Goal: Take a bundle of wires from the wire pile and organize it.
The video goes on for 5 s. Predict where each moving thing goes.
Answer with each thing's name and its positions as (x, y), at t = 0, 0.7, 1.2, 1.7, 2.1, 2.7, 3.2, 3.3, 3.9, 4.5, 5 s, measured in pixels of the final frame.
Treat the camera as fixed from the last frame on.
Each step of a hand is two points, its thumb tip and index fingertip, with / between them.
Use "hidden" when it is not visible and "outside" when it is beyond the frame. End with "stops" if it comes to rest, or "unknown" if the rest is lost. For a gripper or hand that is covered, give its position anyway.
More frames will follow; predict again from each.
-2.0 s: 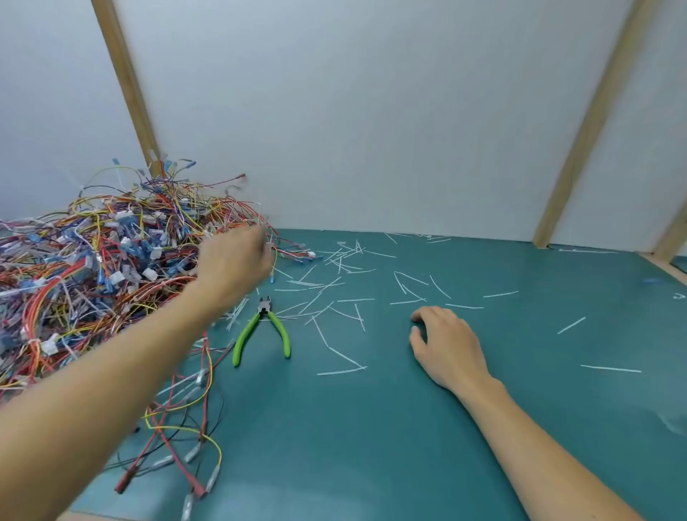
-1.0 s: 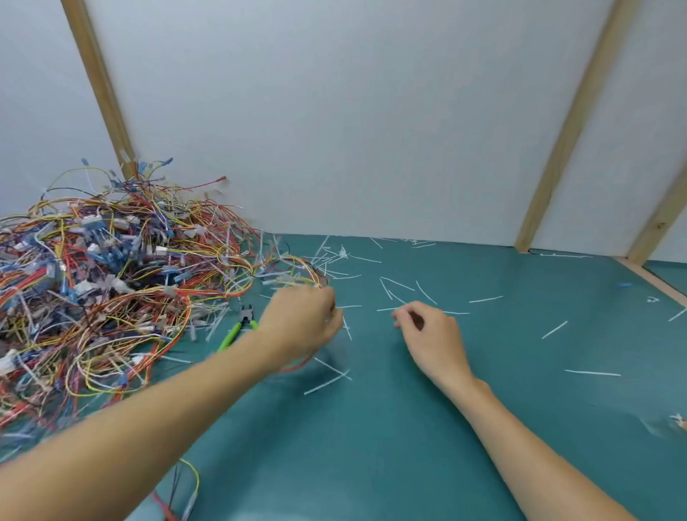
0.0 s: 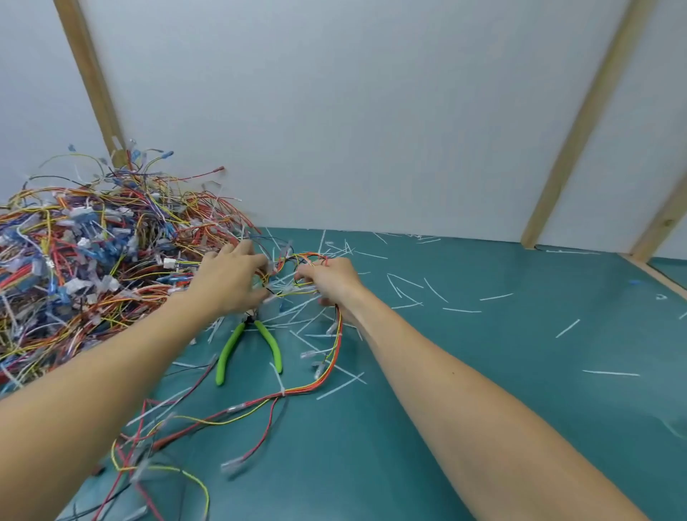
multicolored wire bundle with zip ties: (338, 328) (342, 272) (328, 310) (334, 303) (341, 307) (384, 297) (472, 302) (461, 312) (453, 333) (431, 341) (429, 354)
left hand: (271, 291)/(267, 271) (288, 271)/(267, 245) (286, 260)/(277, 251) (300, 261)/(302, 253) (307, 270)/(307, 273) (264, 268)/(262, 255) (238, 249)/(236, 226) (265, 259)/(256, 234) (365, 302)/(378, 313) (351, 292)/(361, 293) (378, 307)/(383, 305)
right hand: (299, 268)/(299, 279) (370, 212)/(360, 215) (301, 263)/(301, 269) (322, 256)/(325, 255) (321, 269)/(329, 262) (382, 231)/(381, 232) (441, 237)/(438, 260) (429, 257)/(425, 276) (427, 286)/(419, 289) (422, 296)/(429, 269) (391, 311)/(390, 308)

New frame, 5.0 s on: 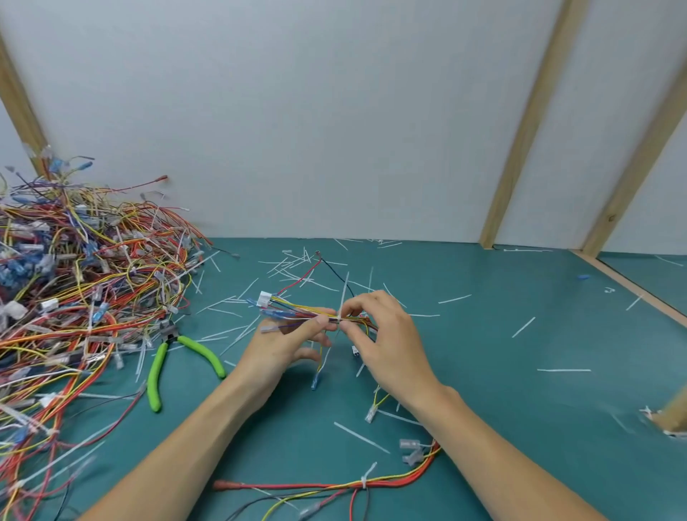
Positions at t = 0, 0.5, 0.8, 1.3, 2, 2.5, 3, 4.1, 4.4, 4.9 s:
multicolored wire bundle with zip ties: (381, 365) (380, 364) (379, 364) (377, 364) (385, 364) (382, 369) (373, 370) (361, 371) (356, 371) (345, 359)
left hand: (325, 319)/(333, 316) (302, 302)/(312, 316) (291, 298)/(301, 315) (291, 297)/(305, 310) (311, 311)/(324, 323) (313, 313)/(322, 316) (292, 324)/(306, 306) (326, 314)/(332, 322) (320, 312)/(324, 320) (298, 300)/(305, 309)
right hand: (341, 321)/(339, 318) (346, 319)/(357, 323) (354, 318)/(353, 344) (355, 312)/(338, 328) (352, 313)/(351, 309) (346, 320)/(339, 318) (341, 335)/(349, 336) (333, 325)/(338, 320) (332, 332)/(344, 340) (325, 348)/(338, 341)

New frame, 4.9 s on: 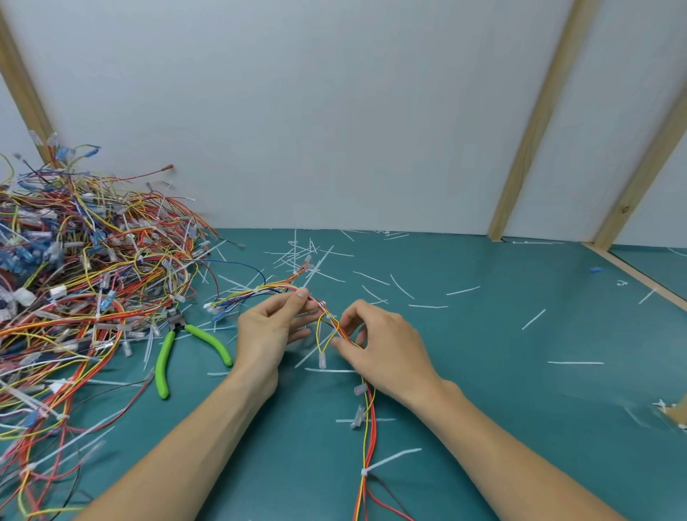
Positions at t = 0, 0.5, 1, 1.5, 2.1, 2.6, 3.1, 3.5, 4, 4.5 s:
multicolored wire bundle with zip ties: (352, 349) (361, 329) (357, 325) (354, 329) (356, 319) (353, 321) (345, 327) (331, 325) (329, 322) (343, 314)
left hand: (305, 289)/(312, 299) (337, 314)/(343, 313) (329, 301)/(344, 299) (326, 297)/(321, 312) (304, 286)/(318, 322) (341, 312)/(346, 314) (333, 309)/(336, 318) (312, 295)/(317, 301) (313, 296)/(318, 293) (343, 316)/(347, 324)
right hand: (332, 338)/(345, 330) (352, 314)/(352, 318) (347, 308)/(348, 311) (337, 323)/(343, 312) (348, 318)/(343, 322) (344, 321)/(334, 326) (340, 322)/(333, 331) (338, 345)/(334, 338) (330, 348)/(325, 352) (344, 328)/(333, 330)

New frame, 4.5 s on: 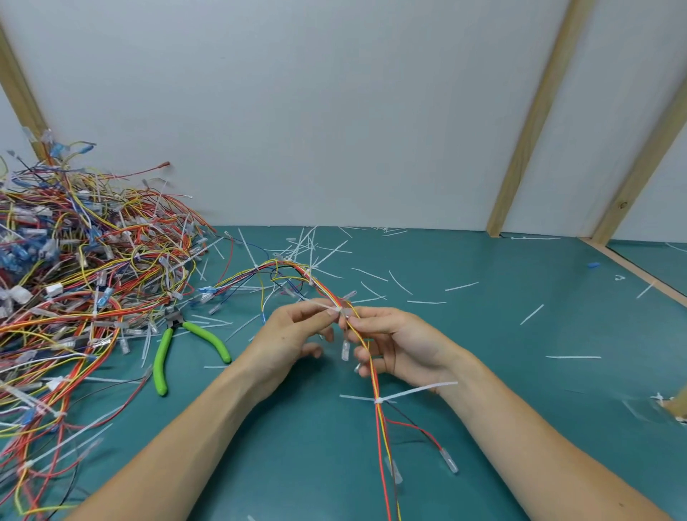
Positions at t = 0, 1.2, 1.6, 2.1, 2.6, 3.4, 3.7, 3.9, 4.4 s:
multicolored wire bundle with zip ties: (341, 309) (329, 300) (314, 295) (296, 276) (299, 280) (325, 274) (363, 262) (366, 269) (375, 280)
left hand: (341, 311)/(345, 320) (320, 287)/(328, 295) (294, 280)/(297, 285) (285, 282)/(291, 287) (324, 299)/(320, 307) (337, 320)/(354, 300) (261, 287)/(263, 267) (267, 310)/(268, 268) (267, 304)/(243, 280)
right hand: (342, 324)/(331, 326) (351, 370)/(336, 388) (361, 297)/(338, 319) (346, 322)/(343, 327) (346, 298)/(337, 315) (355, 308)/(358, 313) (462, 256)/(450, 272) (464, 273)/(453, 287) (408, 283)/(415, 250)

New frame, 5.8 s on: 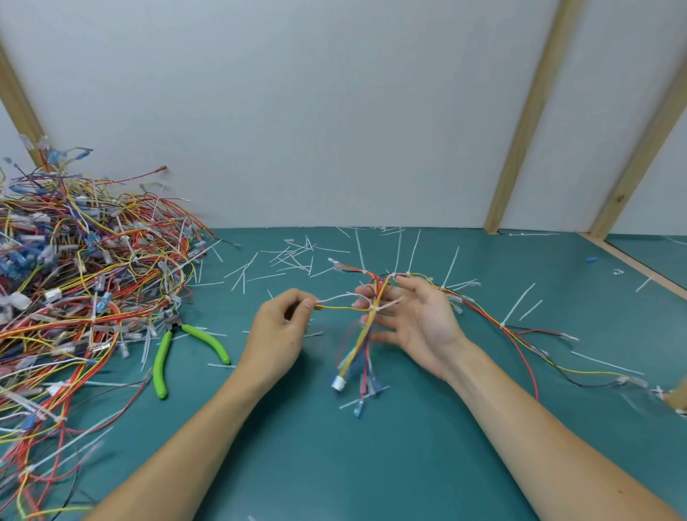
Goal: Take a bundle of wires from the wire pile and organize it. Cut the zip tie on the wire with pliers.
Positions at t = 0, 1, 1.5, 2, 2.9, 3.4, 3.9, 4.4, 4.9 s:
multicolored wire bundle with zip ties: (429, 288) (403, 295) (406, 291) (406, 291) (406, 291) (406, 291) (406, 291) (403, 297) (425, 331)
green-handled cutting pliers: (181, 344) (181, 344) (167, 346) (239, 305) (371, 290) (360, 306) (372, 299) (372, 290) (365, 301)
left hand: (309, 300)/(321, 312) (278, 292)/(273, 268) (224, 327)/(222, 307) (241, 306)/(253, 280) (339, 292)/(336, 289) (353, 308)/(355, 330) (308, 305)/(314, 303) (323, 308)/(323, 311) (333, 307)/(337, 306)
right hand: (388, 283)/(356, 293) (421, 309)/(415, 289) (424, 301)/(414, 279) (407, 289)/(386, 272) (377, 276)/(370, 300) (359, 276)/(349, 304) (360, 311)/(351, 305) (360, 294)/(368, 309) (345, 311)/(355, 318)

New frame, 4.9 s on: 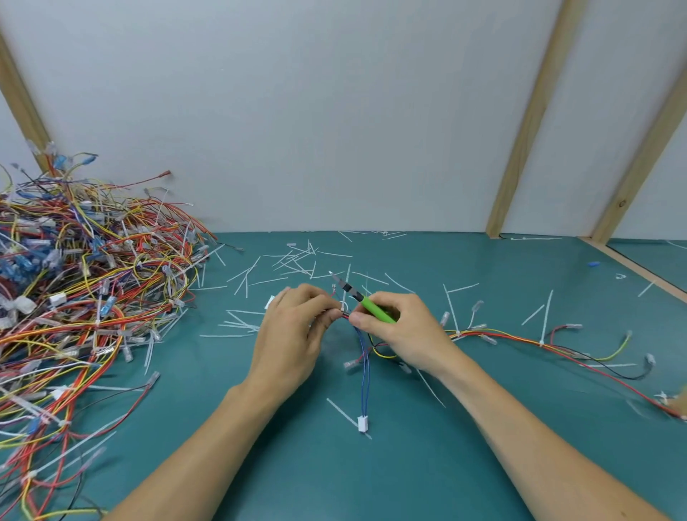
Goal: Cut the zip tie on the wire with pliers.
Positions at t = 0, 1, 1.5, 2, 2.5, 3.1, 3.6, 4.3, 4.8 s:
multicolored wire bundle with zip ties: (429, 336) (418, 340) (403, 336) (399, 338) (401, 327) (391, 336) (382, 333) (374, 329) (372, 330)
green-handled cutting pliers: (368, 305) (364, 308) (376, 288) (376, 307) (361, 300) (386, 276) (363, 298) stops
left hand: (336, 311)/(339, 311) (330, 304)/(337, 309) (323, 296)/(327, 304) (321, 288)/(327, 296) (325, 316)/(337, 296) (321, 295)/(326, 300) (307, 287)/(308, 291) stops
right hand: (347, 315)/(358, 323) (342, 322)/(348, 321) (357, 295)/(358, 303) (355, 331)/(354, 333) (340, 314)/(343, 316) (374, 279)/(374, 295) (357, 300)/(374, 297) (357, 304)/(374, 294) (357, 306)/(372, 293)

